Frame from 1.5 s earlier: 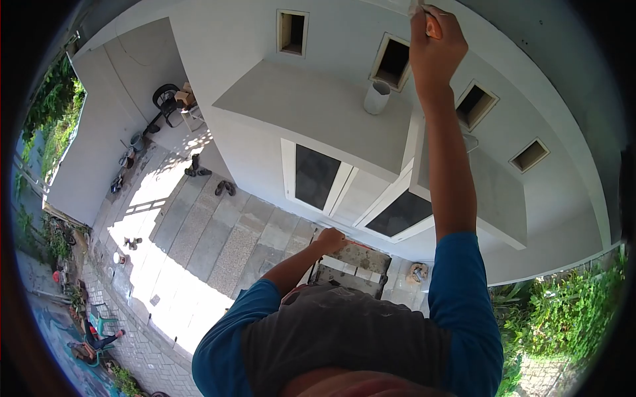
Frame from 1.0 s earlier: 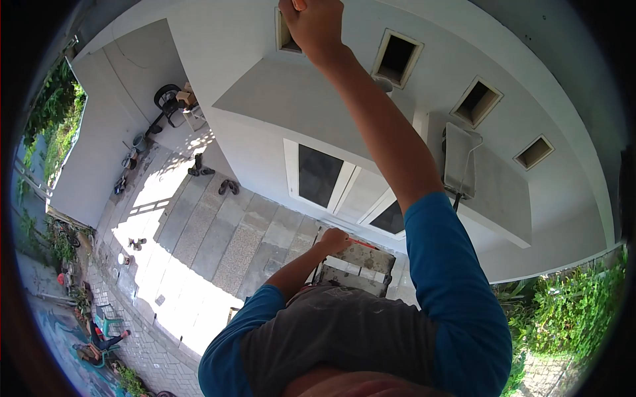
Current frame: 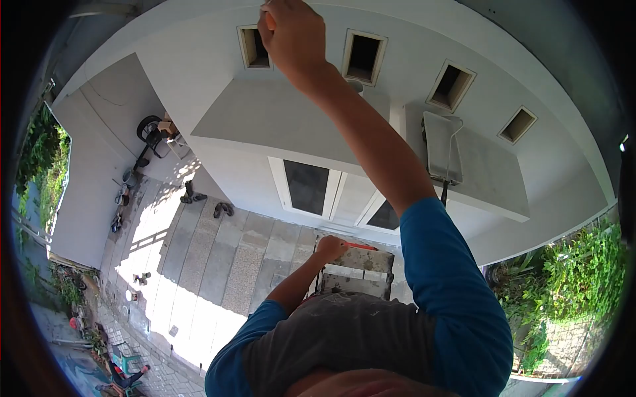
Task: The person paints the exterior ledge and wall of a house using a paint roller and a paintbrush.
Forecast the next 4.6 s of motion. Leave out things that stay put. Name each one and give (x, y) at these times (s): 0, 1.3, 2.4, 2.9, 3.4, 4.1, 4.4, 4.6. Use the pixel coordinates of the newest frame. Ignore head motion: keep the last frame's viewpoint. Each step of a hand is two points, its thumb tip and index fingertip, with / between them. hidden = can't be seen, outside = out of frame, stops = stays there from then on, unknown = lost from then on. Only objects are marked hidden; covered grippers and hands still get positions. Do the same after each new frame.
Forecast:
paintbrush with orange handle: (268, 12) hidden (470, 51) (319, 18) (554, 116) (492, 55) (571, 124) (528, 70)
left hand: (348, 247)/(342, 246) (340, 179)/(340, 177) (328, 199)/(329, 197) (336, 196)/(337, 195) (338, 195)/(339, 196) (353, 191)/(354, 192) stops
right hand: (267, 17)/(268, 15) outside (467, 55)/(470, 54) (313, 30)/(318, 26) (556, 118)/(556, 117) (494, 54)/(498, 54) (569, 119)/(568, 119) (525, 63)/(527, 63)

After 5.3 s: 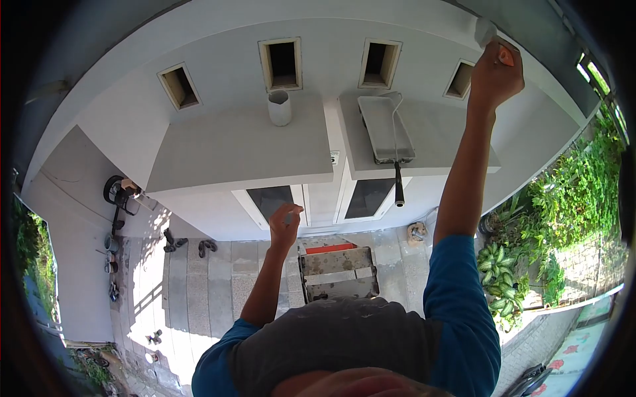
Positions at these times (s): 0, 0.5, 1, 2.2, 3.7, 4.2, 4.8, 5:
paintbrush with orange handle: (495, 43) (210, 53) (454, 45) (311, 29) hidden outside (122, 86) (193, 51)
left hand: (297, 210)/(299, 210) (291, 212)/(292, 211) (290, 209)/(292, 208) (277, 213)/(279, 211) (257, 221)/(259, 219) (264, 216)/(265, 215) stops
right hand: (495, 42)/(494, 41) (212, 59)/(215, 57) (457, 45)/(457, 46) (307, 28)/(311, 28) (85, 86)/(86, 83) outside (132, 87)/(131, 86) (187, 46)/(188, 43)

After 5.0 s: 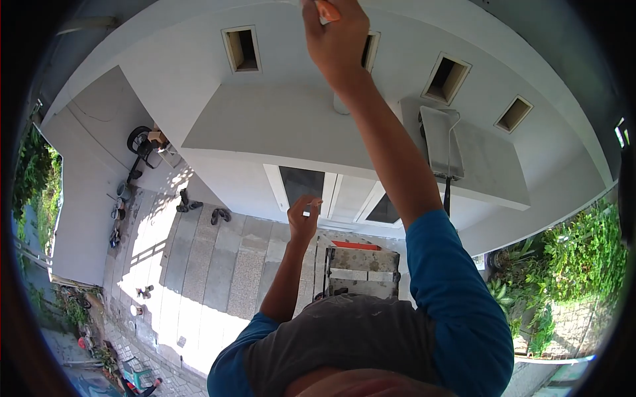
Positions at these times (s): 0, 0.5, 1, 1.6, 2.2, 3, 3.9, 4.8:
paintbrush with orange handle: (320, 6) (472, 62) (171, 18) (546, 73) (317, 1) (391, 19) (515, 164) (479, 201)
left hand: (315, 200)/(317, 201) (326, 200)/(328, 199) (295, 207)/(298, 207) (328, 204)/(329, 204) (343, 206)/(344, 206) (343, 211)/(345, 212) (372, 224)/(373, 223) (380, 242)/(376, 236)
right hand: outside (470, 63)/(474, 65) (173, 12)/(177, 8) (546, 72)/(546, 72) (317, 7)/(322, 4) (379, 29)/(386, 25) (522, 170)/(522, 169) (490, 212)/(488, 208)

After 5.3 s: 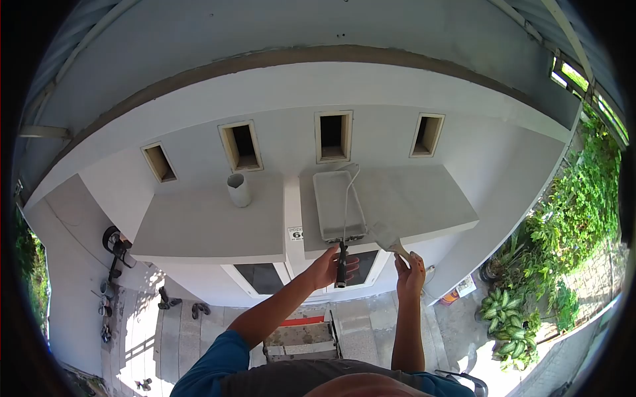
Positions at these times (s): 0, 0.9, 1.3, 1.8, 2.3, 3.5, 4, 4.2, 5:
paintbrush with orange handle: (399, 248) (372, 228) (359, 228) (364, 221) (364, 220) (245, 169) (237, 170) (235, 170) (244, 175)
long paint roller with black handle: (345, 215) (308, 218) (302, 225) (299, 232) (290, 237) (218, 237) (198, 248) (201, 249) (204, 248)
left hand: (337, 243)/(350, 253) (316, 281)/(306, 284) (307, 290)/(302, 291) (303, 296)/(300, 294) (294, 297)/(292, 296) (234, 303)/(233, 305) (220, 306)/(219, 309) (222, 307)/(221, 311) (226, 306)/(225, 309)
right hand: (413, 256)/(412, 252) (386, 232)/(387, 231) (367, 236)/(372, 234) (376, 228)/(373, 225) (378, 228)/(374, 226) (252, 166)/(253, 165) (240, 158)/(245, 156) (237, 156)/(242, 156) (244, 168)/(246, 165)

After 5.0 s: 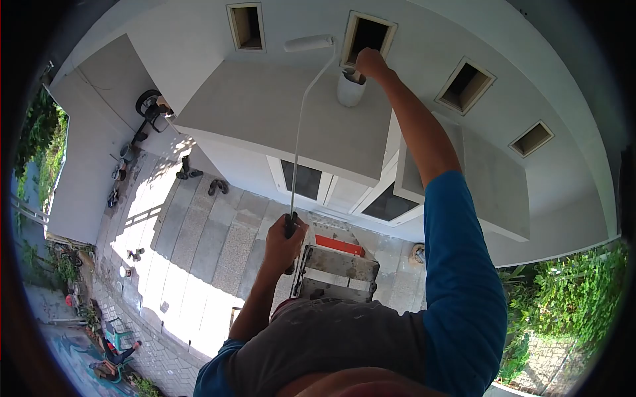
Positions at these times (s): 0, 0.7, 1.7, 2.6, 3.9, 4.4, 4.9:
paintbrush with orange handle: (357, 73) (366, 70) (377, 80) stops
long paint roller with black handle: (297, 144) (309, 145) (466, 191) (456, 204) (455, 233) (450, 237) (452, 220)
left hand: (305, 227)/(302, 230) (314, 228)/(311, 231) (405, 261)/(406, 246) (352, 263)/(346, 257) (353, 263)/(345, 258) (348, 257)/(346, 255) (346, 260)/(347, 255)
right hand: (359, 66)/(362, 63) (365, 67)/(373, 61) (442, 271)/(446, 255) (443, 248)/(444, 234) (436, 293)/(443, 274) (433, 298)/(441, 280) (432, 278)/(443, 261)

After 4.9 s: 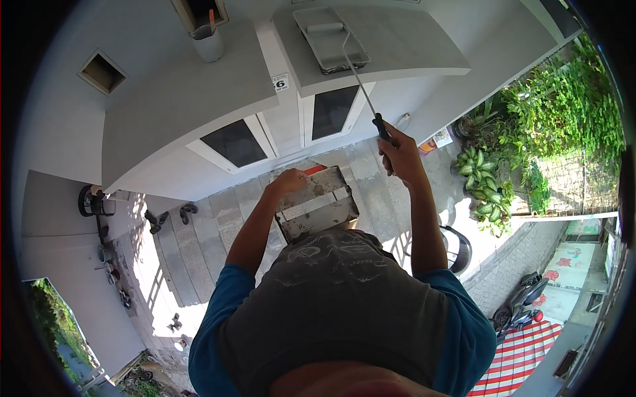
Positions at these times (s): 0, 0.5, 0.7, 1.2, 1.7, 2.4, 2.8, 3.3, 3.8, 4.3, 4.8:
long paint roller with black handle: (359, 79) (364, 90) (367, 86) (376, 98) (372, 89) (376, 84) (383, 94) (387, 93) (389, 98) (383, 96) (376, 97)
left hand: (306, 183)/(305, 179) (306, 185)/(305, 182) (307, 186)/(304, 183) (306, 187)/(303, 183) (305, 186)/(303, 183) (306, 187)/(302, 184) (309, 186)/(303, 183) (271, 339)/(397, 257) (273, 386)/(454, 392) (382, 308)/(518, 324) (303, 99)/(350, 91)
right hand: (379, 142)/(380, 121) (391, 158)/(392, 135) (393, 151)/(394, 128) (410, 172)/(408, 146) (401, 158)/(400, 136) (408, 158)/(408, 139) (438, 174)/(440, 152) (436, 172)/(437, 152) (433, 175)/(435, 155) (430, 177)/(432, 155) (424, 187)/(424, 163)

